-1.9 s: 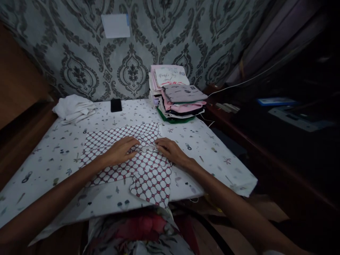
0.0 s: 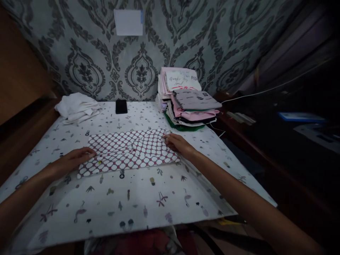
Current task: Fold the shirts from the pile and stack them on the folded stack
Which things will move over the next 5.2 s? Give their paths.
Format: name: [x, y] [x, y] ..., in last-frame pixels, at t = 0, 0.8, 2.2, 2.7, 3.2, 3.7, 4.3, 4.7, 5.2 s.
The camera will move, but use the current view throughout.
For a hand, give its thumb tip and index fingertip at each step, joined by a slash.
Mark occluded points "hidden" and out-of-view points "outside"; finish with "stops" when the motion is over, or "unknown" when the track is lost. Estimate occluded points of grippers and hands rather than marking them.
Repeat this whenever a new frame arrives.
left hand: [96, 154]/[97, 157] [91, 159]/[91, 159] [152, 153]/[156, 146] [137, 155]/[140, 145] [89, 146]/[92, 148] [85, 158]/[84, 161] [106, 155]/[102, 141] [80, 138]/[87, 133] [94, 135]/[93, 134]
right hand: [164, 136]/[164, 139] [169, 153]/[165, 146] [142, 143]/[143, 137] [145, 145]/[147, 136] [145, 146]/[147, 137] [145, 146]/[147, 137] [145, 146]/[145, 138] [140, 148]/[139, 140] [72, 196]/[76, 171]

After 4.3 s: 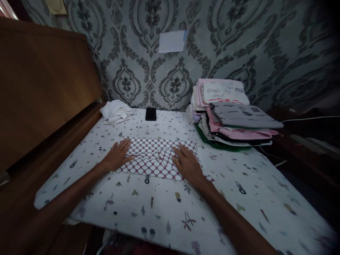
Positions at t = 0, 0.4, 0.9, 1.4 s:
left hand: [134, 157]/[131, 143] [117, 137]/[121, 134] [125, 137]/[125, 135] [126, 137]/[125, 136]
right hand: [173, 157]/[173, 149] [168, 157]/[166, 149] [104, 186]/[109, 165] [108, 177]/[111, 166]

